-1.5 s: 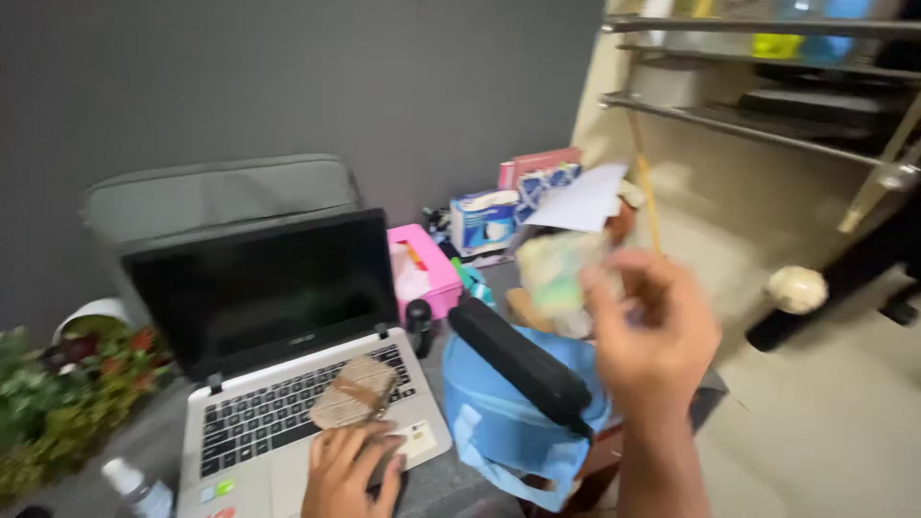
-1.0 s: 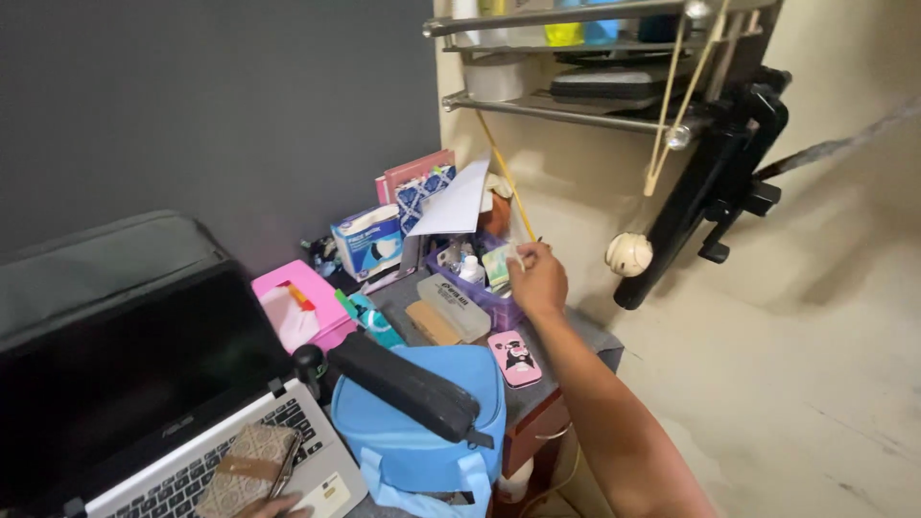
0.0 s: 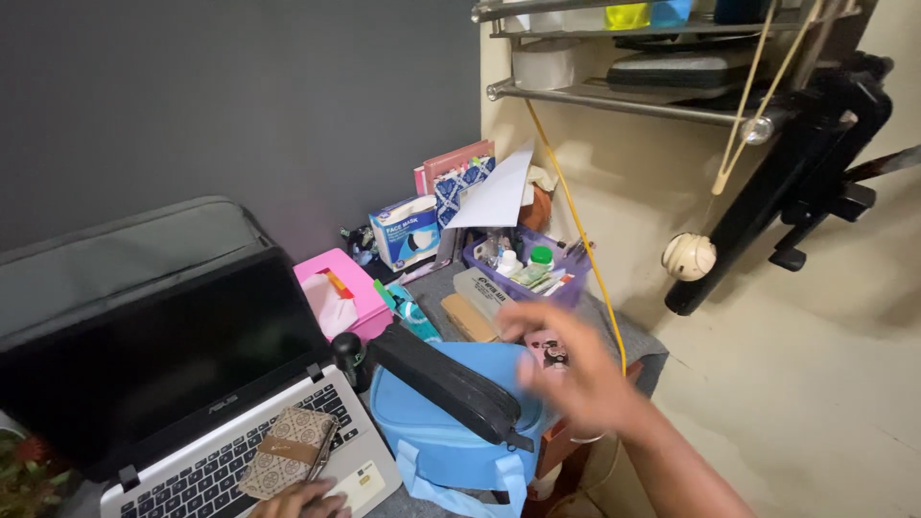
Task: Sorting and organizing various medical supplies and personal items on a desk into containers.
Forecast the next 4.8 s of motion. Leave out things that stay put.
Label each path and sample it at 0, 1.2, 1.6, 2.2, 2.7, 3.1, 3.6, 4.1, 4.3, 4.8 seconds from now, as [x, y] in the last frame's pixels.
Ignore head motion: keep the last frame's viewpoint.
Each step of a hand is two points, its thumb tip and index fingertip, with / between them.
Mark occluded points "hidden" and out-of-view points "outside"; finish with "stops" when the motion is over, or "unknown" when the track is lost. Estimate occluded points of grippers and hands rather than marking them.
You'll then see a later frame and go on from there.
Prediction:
long black zip pouch: [446, 383] [468, 395] [529, 351] [622, 364] [600, 359] [592, 356] stops
blue lunch bag: [455, 417] [451, 440] [454, 415] [462, 418] [462, 418] [460, 416] [462, 412] [456, 240] [411, 170] [390, 208]
left hand: [341, 515]/[342, 496] [448, 492]/[374, 391] [444, 475]/[374, 396] [448, 474]/[381, 393] [449, 473]/[384, 395] [447, 472]/[382, 395] [444, 478]/[405, 411] [427, 297]/[392, 251] [388, 211]/[342, 168] [361, 230]/[334, 208]
right hand: [514, 368]/[504, 316] [506, 439]/[514, 390] [568, 400]/[582, 365] [637, 397]/[665, 375] [586, 392]/[617, 354] [563, 455]/[597, 379] [484, 478]/[522, 396] [479, 296]/[502, 224] [438, 214]/[454, 151] [414, 226]/[430, 184]

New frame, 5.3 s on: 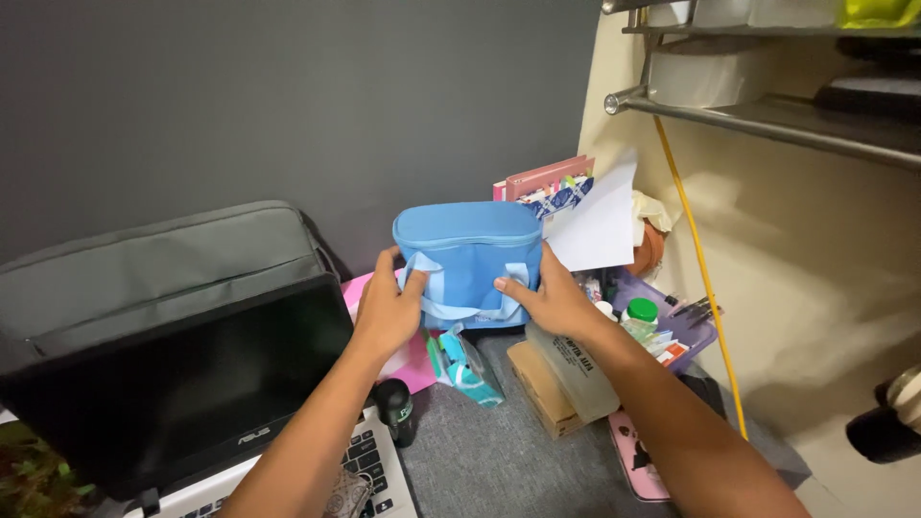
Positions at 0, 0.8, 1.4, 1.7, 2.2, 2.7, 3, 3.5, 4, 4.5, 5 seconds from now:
blue lunch bag: [468, 262] [459, 254] [493, 273] [494, 276] [502, 286] [500, 290] [500, 288] [501, 292] stops
white paper sheets: [596, 222] [596, 222] [585, 145] [595, 153] [594, 187] [594, 195] [582, 171] [585, 208] [587, 181] [576, 176] [559, 178]
left hand: [423, 271]/[402, 250] [455, 280]/[387, 220] [466, 267]/[443, 253] [468, 271]/[452, 264] [476, 287]/[460, 281] [493, 309]/[457, 287] [491, 314]/[459, 290] [490, 322]/[456, 289] [479, 320]/[451, 293] [481, 323]/[452, 296] [481, 323]/[451, 288]
right hand: [496, 283]/[515, 240] [492, 264]/[503, 223] [525, 198]/[536, 177] [528, 208]/[538, 175] [547, 260]/[541, 234] [584, 221]/[572, 181] [575, 217]/[545, 168] [557, 231]/[582, 220] [567, 208]/[580, 212] [525, 230]/[551, 203] [518, 222]/[563, 177]

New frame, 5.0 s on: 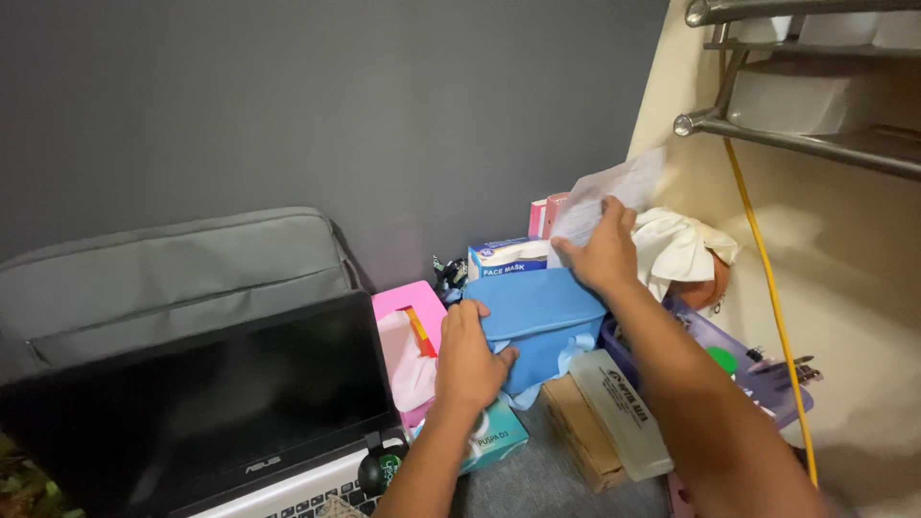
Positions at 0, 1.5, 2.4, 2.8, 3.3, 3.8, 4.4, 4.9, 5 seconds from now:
white paper sheets: [604, 199] [638, 242] stops
purple plastic basket: [701, 367] [701, 367] [701, 367] [733, 416] [746, 429] [746, 426] [748, 422] stops
left hand: [514, 353]/[483, 313] [542, 446]/[518, 372] outside outside stops
right hand: [558, 243]/[611, 197] [603, 459]/[605, 427] [689, 456]/[701, 424] [744, 482]/[763, 459] [736, 491]/[778, 481] [729, 489]/[759, 470] [727, 477]/[767, 478] [731, 483]/[771, 484] [731, 483]/[772, 487]

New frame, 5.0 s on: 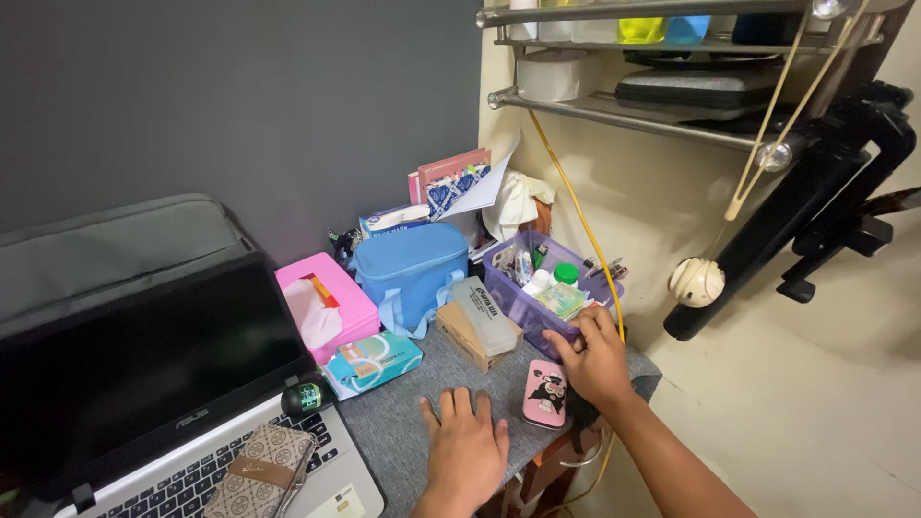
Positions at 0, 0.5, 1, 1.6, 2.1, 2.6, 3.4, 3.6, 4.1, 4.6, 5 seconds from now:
purple plastic basket: [550, 291] [550, 289] [546, 282] [537, 279] [498, 290] [440, 332] [255, 457] [251, 498] [279, 499] stops
white bottle with green cap: [564, 278] [564, 278] [564, 278] [564, 278] [564, 278] [564, 278] [564, 278] [262, 495] [291, 492] [411, 371] [443, 397]
yellow cable: [593, 245] [593, 245] [593, 245] [593, 245] [559, 250] [500, 252] [523, 269] stops
left hand: [502, 424]/[480, 397] [501, 426]/[478, 400] [501, 426]/[478, 399] [500, 429]/[477, 405] [500, 432]/[478, 410] [437, 410]/[380, 376] outside/[150, 476] outside/[142, 496] outside/[157, 503] outside/[158, 512] outside/[171, 506]
right hand: [547, 338]/[569, 333] [548, 336]/[569, 331] [550, 334]/[574, 327] [543, 332]/[568, 322] [521, 352]/[547, 344] [474, 400]/[495, 384] [404, 509]/[386, 485] outside/[295, 481] [322, 515]/[302, 454] [425, 364]/[430, 324] [438, 397]/[450, 353]

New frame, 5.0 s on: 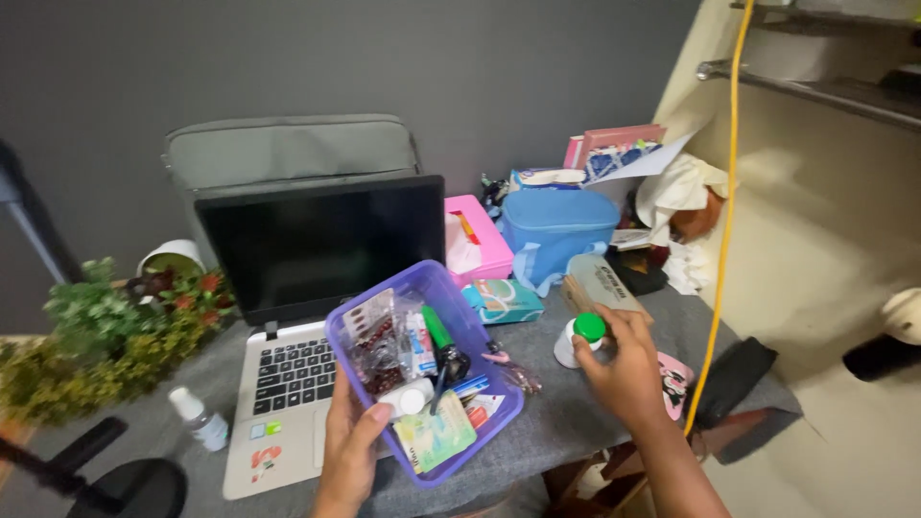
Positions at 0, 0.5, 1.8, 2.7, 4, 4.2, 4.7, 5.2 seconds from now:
white bottle with white cap: [406, 399] [406, 399] [462, 296] [553, 324] stops
small packaged card of accessories: [370, 317] [370, 317] [370, 317] [370, 317] [533, 270] [564, 314] [542, 380] [537, 388]
right hand: [576, 340]/[597, 304] [574, 359]/[607, 301] [503, 313]/[500, 279] [561, 308]/[577, 266] [529, 301]/[541, 262] [571, 332]/[584, 304] [544, 391]/[557, 355] [551, 398]/[567, 363]

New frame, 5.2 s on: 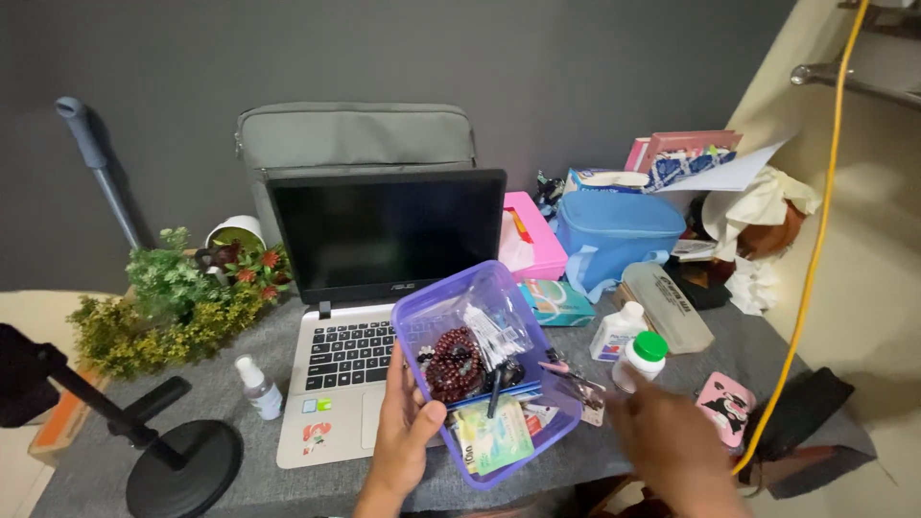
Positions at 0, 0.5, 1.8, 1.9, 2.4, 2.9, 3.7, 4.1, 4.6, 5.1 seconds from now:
folded green banknote: [492, 435] [492, 435] [492, 435] [492, 435] [492, 435] [476, 428] [421, 332] [438, 333] stops
clear bag of white pieces: [492, 332] [481, 330] [740, 324] [740, 327] [727, 371] stops
blue-edged flat packet: [511, 390] [511, 390] [511, 390] [511, 390] [511, 390] [511, 390] [511, 390] [472, 412] [469, 403] [491, 354]
right hand: [604, 408]/[621, 374] [486, 368]/[511, 321] [739, 348]/[763, 326] [741, 350]/[764, 331] [704, 354]/[732, 320] [484, 425]/[460, 389] [455, 342]/[436, 323] [497, 420]/[485, 399] [502, 411]/[500, 406] [512, 376]/[513, 352]

